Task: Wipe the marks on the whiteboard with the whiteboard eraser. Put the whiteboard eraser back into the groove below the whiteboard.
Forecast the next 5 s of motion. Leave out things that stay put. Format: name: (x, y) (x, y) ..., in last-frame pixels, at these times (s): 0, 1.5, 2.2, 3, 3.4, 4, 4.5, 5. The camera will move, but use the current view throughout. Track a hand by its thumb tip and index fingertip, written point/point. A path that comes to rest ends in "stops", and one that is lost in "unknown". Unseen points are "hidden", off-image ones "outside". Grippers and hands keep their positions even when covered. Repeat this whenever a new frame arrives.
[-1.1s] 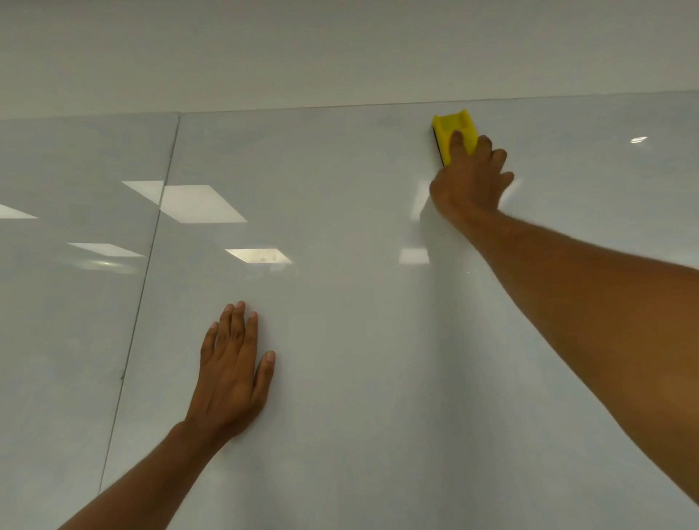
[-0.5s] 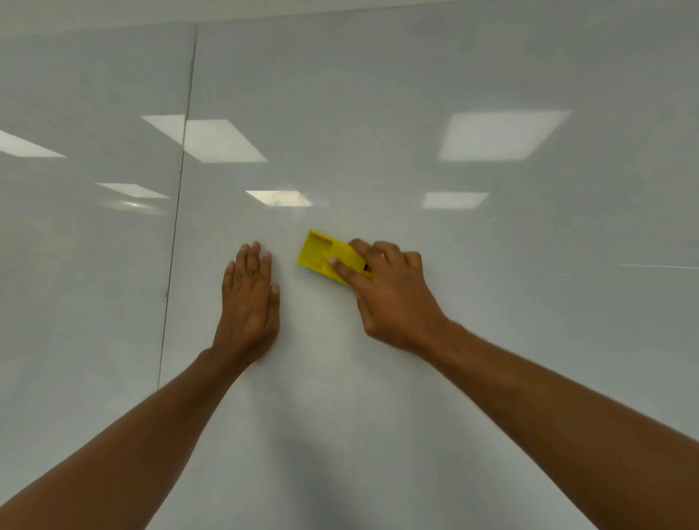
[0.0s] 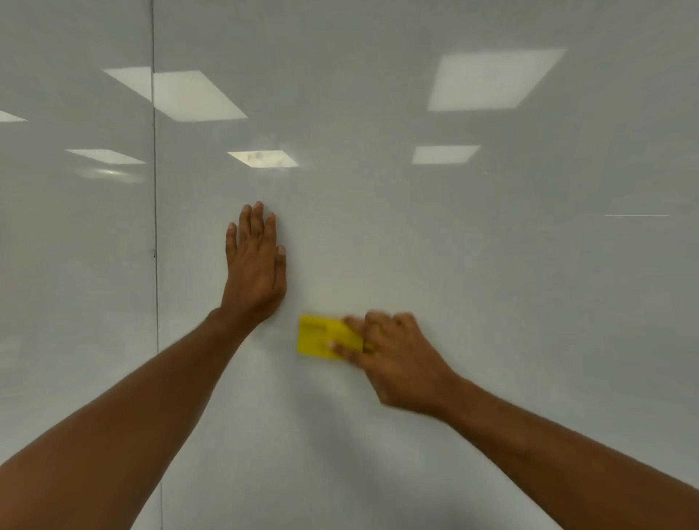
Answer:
yellow whiteboard eraser: (335, 339) outside outside outside outside outside outside outside
left hand: (276, 247)/(265, 212) (540, 245)/(516, 203) (591, 272)/(568, 227) (550, 425)/(532, 376) outside/(520, 495) outside outside outside
right hand: (373, 364)/(335, 338) outside outside outside outside outside outside outside

